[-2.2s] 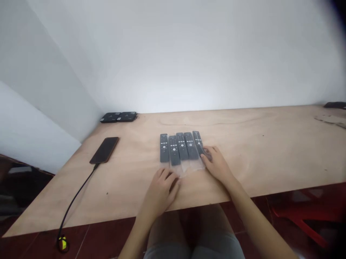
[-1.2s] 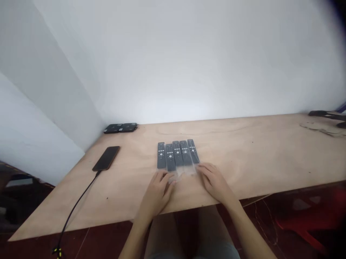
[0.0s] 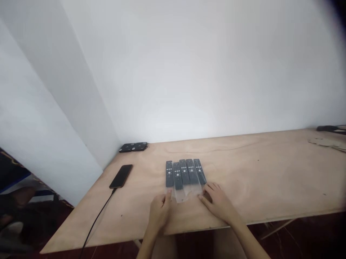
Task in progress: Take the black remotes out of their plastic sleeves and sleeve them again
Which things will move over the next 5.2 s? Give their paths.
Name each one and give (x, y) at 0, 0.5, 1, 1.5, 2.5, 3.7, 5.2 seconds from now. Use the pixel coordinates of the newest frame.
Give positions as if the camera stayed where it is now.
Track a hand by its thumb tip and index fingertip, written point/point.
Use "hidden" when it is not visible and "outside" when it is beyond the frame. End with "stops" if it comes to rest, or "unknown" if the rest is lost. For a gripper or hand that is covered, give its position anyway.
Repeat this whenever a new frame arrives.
black remote control: (169, 173) (169, 173) (169, 173) (169, 174) (172, 203) (179, 203) (180, 204)
clear plastic sleeve: (169, 178) (169, 178) (169, 178) (169, 179) (178, 215) (187, 199) (188, 202)
left hand: (171, 190)/(165, 208) (168, 192)/(162, 209) (164, 199)/(165, 197) (161, 191)/(170, 178) (163, 213)/(179, 203) (176, 209)/(182, 196) (177, 212)/(182, 196)
right hand: (201, 196)/(204, 197) (202, 197)/(204, 197) (203, 197)/(204, 198) (203, 197)/(204, 198) (207, 193)/(203, 187) (206, 195)/(204, 203) (207, 195)/(201, 200)

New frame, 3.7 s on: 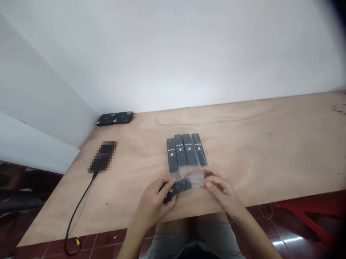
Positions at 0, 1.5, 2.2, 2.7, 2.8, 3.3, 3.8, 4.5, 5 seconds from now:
black remote control: (173, 189) (175, 193) (176, 194) (179, 197) (179, 197) (215, 186) (213, 187) (200, 187) (182, 192)
clear plastic sleeve: (183, 186) (184, 190) (185, 192) (181, 197) (181, 197) (182, 192) (181, 184) (164, 181) (145, 177)
left hand: (171, 193)/(177, 181) (171, 197)/(177, 184) (173, 198)/(179, 185) (174, 202)/(182, 187) (173, 202)/(183, 187) (169, 198)/(172, 185) (173, 189)/(174, 175) (145, 183)/(156, 177) (144, 166)/(148, 161)
right hand: (206, 182)/(203, 188) (208, 181)/(200, 185) (201, 182)/(201, 199) (192, 193)/(191, 194) (192, 193)/(191, 195) (234, 180)/(236, 184) (233, 179)/(236, 183) (218, 179)/(215, 174) (200, 189)/(196, 183)

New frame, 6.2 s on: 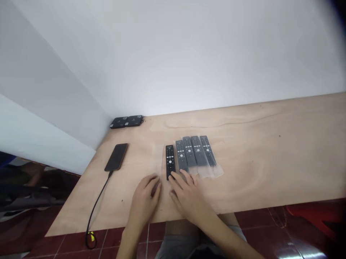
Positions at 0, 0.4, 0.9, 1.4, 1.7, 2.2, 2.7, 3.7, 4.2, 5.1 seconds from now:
black remote control: (182, 155) (181, 155) (183, 163) (196, 183) (201, 197) (189, 194) (191, 195) stops
clear plastic sleeve: (182, 160) (182, 159) (183, 168) (200, 186) (204, 197) (198, 193) (198, 193) stops
left hand: (159, 184)/(161, 179) (164, 178)/(166, 168) (170, 176)/(171, 170) (171, 178)/(174, 172) (194, 207)/(197, 189) (181, 203)/(183, 190) (186, 204)/(187, 189) (183, 204)/(184, 193) stops
right hand: (173, 190)/(168, 177) (173, 187)/(173, 168) (179, 186)/(176, 174) (209, 201)/(198, 194) (214, 203)/(201, 191) (230, 188)/(226, 187) (222, 187)/(222, 191) (221, 184)/(222, 203) (218, 186)/(214, 197) (214, 192)/(217, 201)

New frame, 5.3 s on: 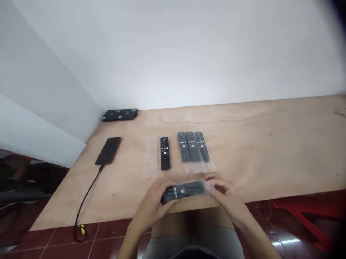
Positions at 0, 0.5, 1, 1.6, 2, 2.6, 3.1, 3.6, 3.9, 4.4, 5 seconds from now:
black remote control: (182, 191) (182, 192) (182, 192) (182, 193) (182, 194) (204, 187) (213, 166) (178, 152) (176, 152) stops
clear plastic sleeve: (189, 190) (188, 191) (186, 191) (187, 192) (185, 193) (186, 189) (176, 192) (178, 194) (177, 195) (170, 198) (174, 170)
left hand: (175, 198)/(176, 187) (175, 199)/(177, 188) (175, 200)/(176, 187) (175, 200)/(176, 188) (175, 201)/(178, 189) (169, 195)/(172, 186) (158, 194)/(162, 186) (159, 196)/(163, 191) (159, 196)/(164, 188) (157, 194)/(159, 184) (165, 173)/(161, 167)
right hand: (207, 185)/(204, 190) (204, 188)/(204, 192) (202, 187)/(199, 193) (204, 192)/(203, 195) (200, 193)/(200, 193) (224, 183)/(220, 181) (228, 173)/(227, 169) (182, 160)/(182, 156) (179, 163)/(176, 158) (181, 193)/(183, 196) (182, 175)/(187, 183)

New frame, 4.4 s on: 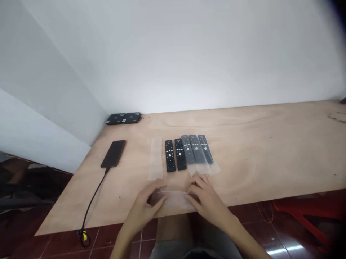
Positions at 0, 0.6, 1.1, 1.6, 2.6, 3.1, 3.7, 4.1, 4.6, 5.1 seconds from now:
black remote control: (188, 149) (188, 149) (188, 149) (188, 149) (192, 159) (207, 179) (206, 184) (185, 190) (187, 190) (187, 194)
clear plastic sleeve: (177, 200) (180, 172) (155, 156) (154, 159) (156, 156) stops
clear plastic sleeve: (189, 155) (189, 155) (189, 155) (189, 155) (194, 164) (211, 182) (211, 185) (194, 187) (195, 187) (190, 193)
left hand: (164, 195)/(166, 186) (172, 174)/(167, 168) (153, 148)/(150, 146) (162, 147)/(160, 138) (182, 174)/(185, 161) (182, 171)/(184, 162) (193, 187)/(197, 175) (181, 196)/(184, 181) (181, 198)/(183, 181) (182, 201)/(184, 187)
right hand: (187, 194)/(190, 198) (189, 176)/(193, 185) (186, 184)/(185, 188) (187, 184)/(186, 190) (193, 180)/(191, 174) (216, 192)/(210, 185) (217, 191)/(209, 177) (215, 186)/(211, 174) (215, 182)/(209, 189) (201, 192)/(203, 193)

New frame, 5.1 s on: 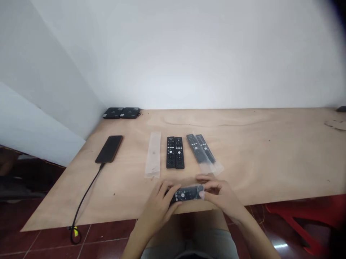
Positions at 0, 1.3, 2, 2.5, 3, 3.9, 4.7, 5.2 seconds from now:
black remote control: (184, 194) (198, 167) (187, 152) stops
clear plastic sleeve: (187, 193) (174, 194) (178, 193) (173, 195) (180, 194) (180, 178) (152, 155) (160, 146)
left hand: (178, 200)/(181, 187) (159, 197)/(167, 185) (164, 195)/(168, 195) (158, 196)/(156, 188) (156, 190)/(154, 194) (176, 178)/(170, 171) (159, 147)/(157, 137) (172, 160)/(176, 148)
right hand: (198, 193)/(200, 194) (206, 175)/(205, 172) (188, 165)/(188, 165) (192, 188)/(189, 183) (200, 187)/(201, 190) (188, 185)/(185, 187) (190, 185)/(185, 178) (198, 175)/(192, 166)

